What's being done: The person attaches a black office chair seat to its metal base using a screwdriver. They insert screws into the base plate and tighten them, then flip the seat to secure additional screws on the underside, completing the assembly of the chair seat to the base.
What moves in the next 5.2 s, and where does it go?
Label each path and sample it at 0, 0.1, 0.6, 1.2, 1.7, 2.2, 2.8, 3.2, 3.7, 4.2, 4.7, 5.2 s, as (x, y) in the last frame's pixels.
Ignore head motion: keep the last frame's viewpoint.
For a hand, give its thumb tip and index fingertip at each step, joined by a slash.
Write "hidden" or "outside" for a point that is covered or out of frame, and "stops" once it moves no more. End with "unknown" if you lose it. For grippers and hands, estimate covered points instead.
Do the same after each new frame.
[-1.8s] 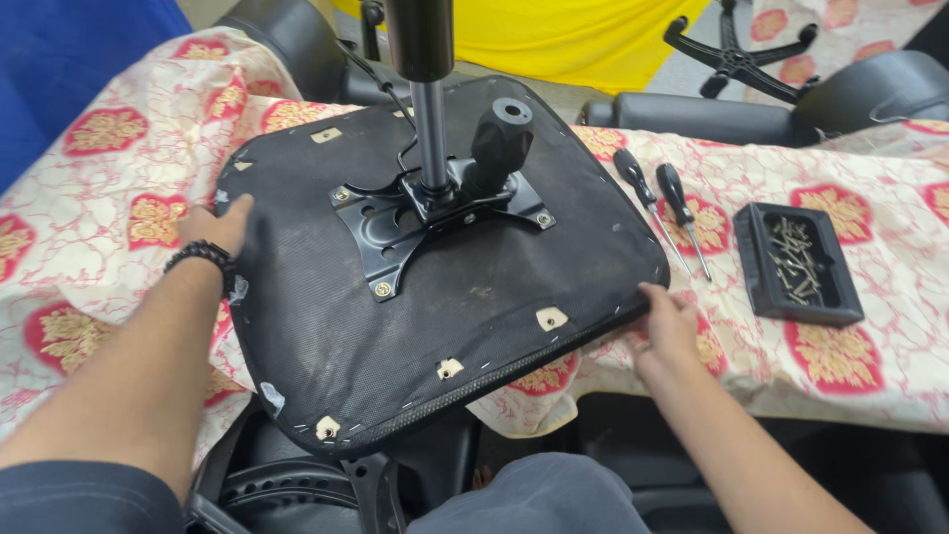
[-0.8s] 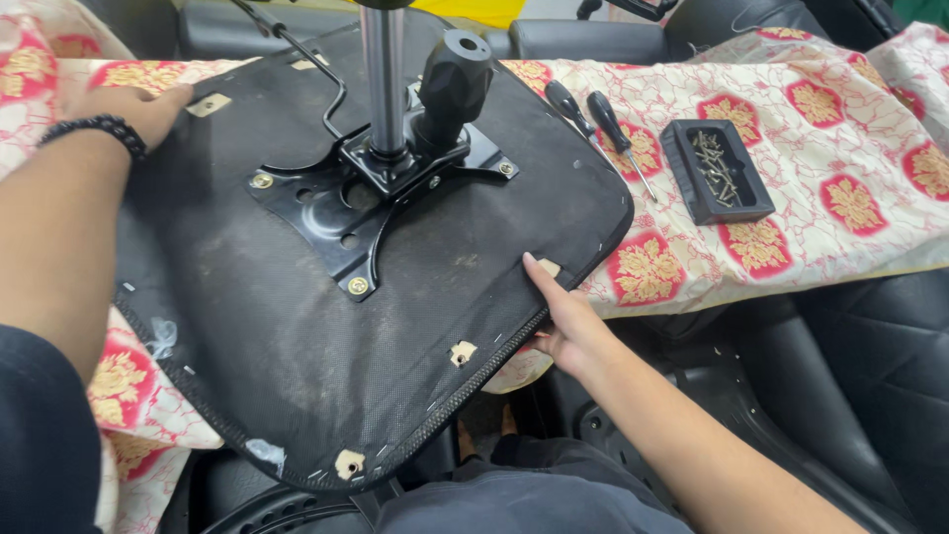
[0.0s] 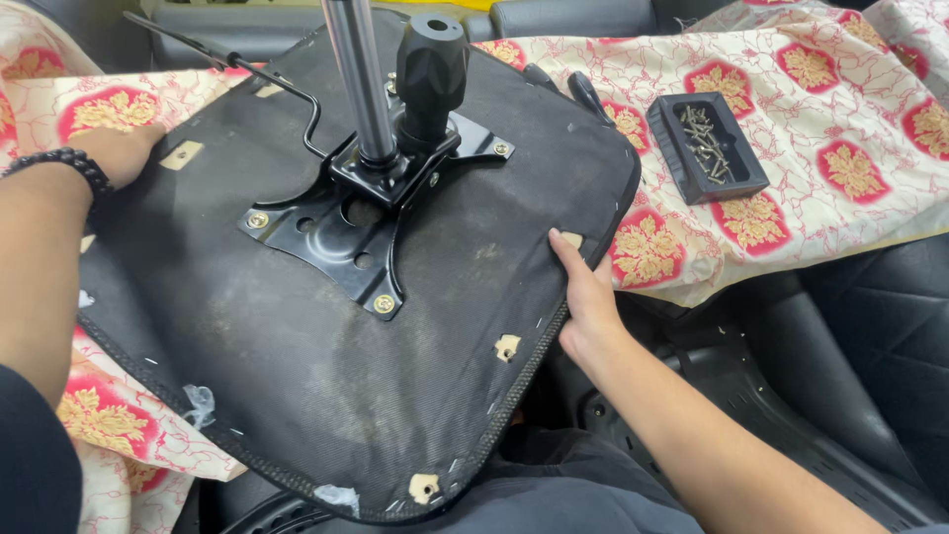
black chair seat with metal base: (356, 252) (365, 254) (369, 257) (337, 235) (316, 215) (311, 217) (357, 200) stops
small brass screw: hidden hidden hidden hidden hidden hidden hidden hidden hidden hidden (672, 143) (567, 252)
left hand: (157, 131)/(165, 126) (156, 130)/(149, 133) (70, 188)/(63, 213) (19, 285)/(18, 307) outside outside (386, 242)/(368, 228) (522, 226)/(511, 209) (634, 208)/(624, 199) (649, 213)/(636, 212) (654, 219)/(641, 214) (498, 261)/(487, 247)
right hand: (553, 235)/(569, 226) (557, 236)/(578, 224) (563, 190)/(569, 183) (486, 118)/(490, 118) (467, 103)/(460, 109) (468, 110)/(455, 112) (551, 169)/(541, 166) (657, 157)/(645, 154) (701, 179)/(690, 171) (659, 183)/(661, 175) (675, 149)/(679, 146) (575, 249)/(572, 235)

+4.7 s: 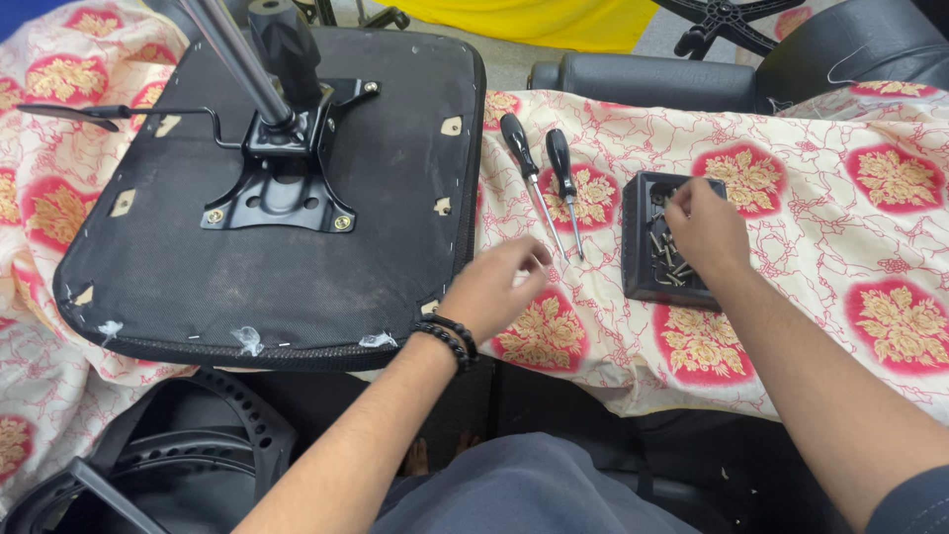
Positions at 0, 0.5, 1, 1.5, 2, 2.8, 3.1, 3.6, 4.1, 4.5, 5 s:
short black-handled screwdriver: (566, 188) (566, 188) (566, 188) (566, 188) (566, 188) (573, 187) (546, 188) (516, 237) (490, 230) (442, 250) (440, 230)
small brass screw: (670, 199) (432, 281) (417, 304) (423, 303) (425, 300) (429, 310) (435, 305) (442, 307) (439, 307) (424, 310) (439, 315)
left hand: (544, 271)/(541, 263) (349, 271)/(347, 256) (415, 312)/(416, 294) (424, 307)/(423, 293) (429, 318)/(428, 302) (426, 322)/(442, 297) (440, 318)/(439, 301) (433, 311)/(444, 271) (433, 317)/(444, 278) (441, 316)/(438, 303) (441, 324)/(436, 313)
right hand: (669, 207)/(681, 205) (436, 279)/(444, 266) (420, 307)/(422, 294) (419, 313)/(419, 301) (434, 297)/(451, 293) (564, 206)/(569, 216) (515, 230)/(519, 221) (467, 278)/(473, 270) (449, 274)/(456, 260) (418, 287)/(428, 253) (417, 257)/(434, 225)

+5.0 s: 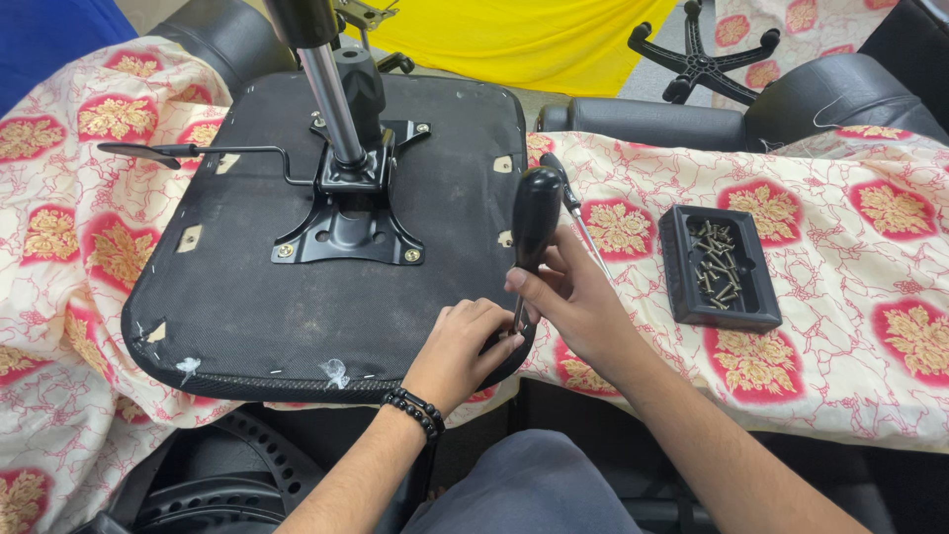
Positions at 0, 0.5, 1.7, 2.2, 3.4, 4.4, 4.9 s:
short black-handled screwdriver: (529, 252) (631, 232) (623, 250) stops
long black-handled screwdriver: (575, 212) (575, 212) (605, 238) (615, 241) (564, 250) (562, 249) (570, 252)
left hand: (519, 342)/(511, 332) (512, 348)/(518, 335) (501, 343)/(513, 301) (502, 346)/(507, 304) (521, 344)/(514, 331) stops
right hand: (514, 277)/(521, 249) (614, 232)/(636, 230) (559, 292)/(559, 271) (560, 287)/(564, 278) (526, 300)/(527, 294) (534, 300)/(528, 285) (536, 299)/(532, 288)

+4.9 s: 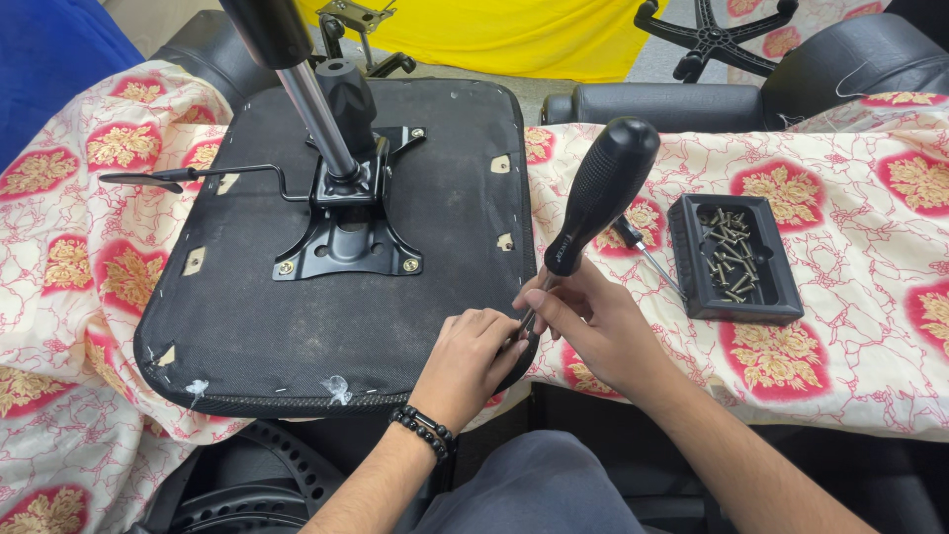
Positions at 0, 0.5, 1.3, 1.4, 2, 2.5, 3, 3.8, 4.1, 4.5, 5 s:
long black-handled screwdriver: (566, 249) (565, 245) (558, 248) (560, 248) (540, 251) (552, 244) (548, 247) (543, 247) (558, 246) stops

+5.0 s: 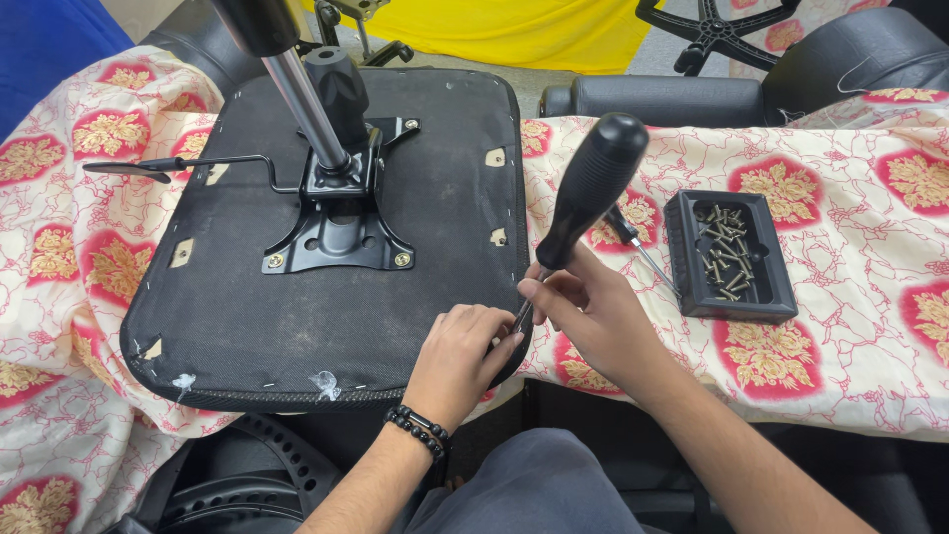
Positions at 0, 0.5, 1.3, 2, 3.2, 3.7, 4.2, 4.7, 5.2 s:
long black-handled screwdriver: (559, 245) (558, 242) (554, 252) (550, 247) (541, 258) (567, 254) (684, 197) (604, 257) (609, 243)
right hand: (527, 294)/(529, 274) (526, 289)/(528, 269) (531, 298)/(520, 278) (522, 292)/(529, 276) (531, 283)/(517, 239) (556, 259)/(529, 223) (683, 165)/(672, 163) (600, 243)/(606, 230) (712, 233)/(709, 222)

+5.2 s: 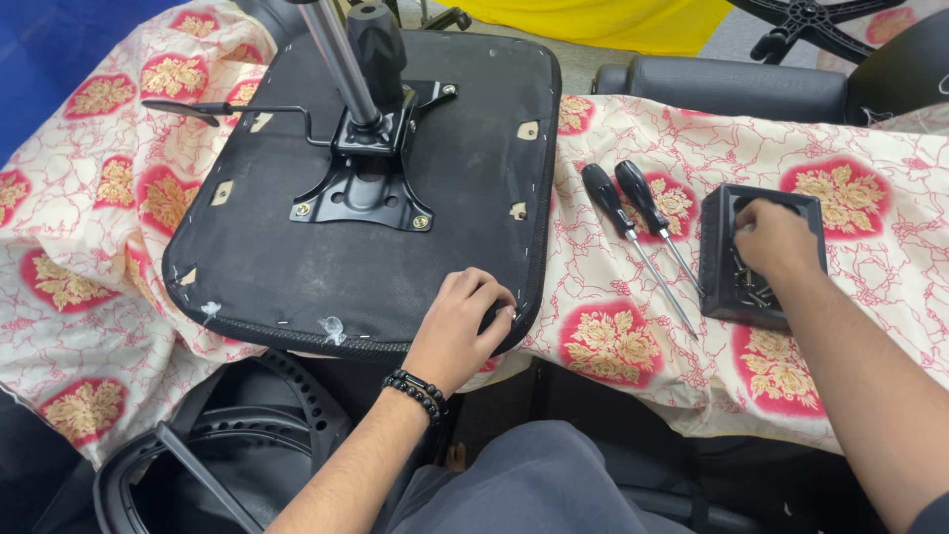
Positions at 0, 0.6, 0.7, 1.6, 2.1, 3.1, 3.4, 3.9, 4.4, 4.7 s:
small brass screw: hidden (734, 204) (674, 197) (176, 248) (180, 252) (171, 249) (173, 249) (181, 260) (176, 261) (171, 259)
left hand: (509, 313)/(507, 307) (499, 308)/(502, 295) (474, 294)/(477, 281) (180, 260)/(175, 250) (168, 259)/(172, 252) (174, 256)/(190, 254) (170, 256)/(190, 254) (171, 263)/(187, 256) (162, 259)/(183, 259) (168, 260)/(178, 257)
right hand: (746, 230)/(745, 217) (731, 210)/(740, 201) (670, 200)/(677, 187) (174, 236)/(176, 238) (183, 250)/(193, 246) (171, 259)/(177, 247) (179, 256)/(187, 249) (180, 270)/(216, 263) (166, 270)/(192, 253) (167, 267)/(188, 256)

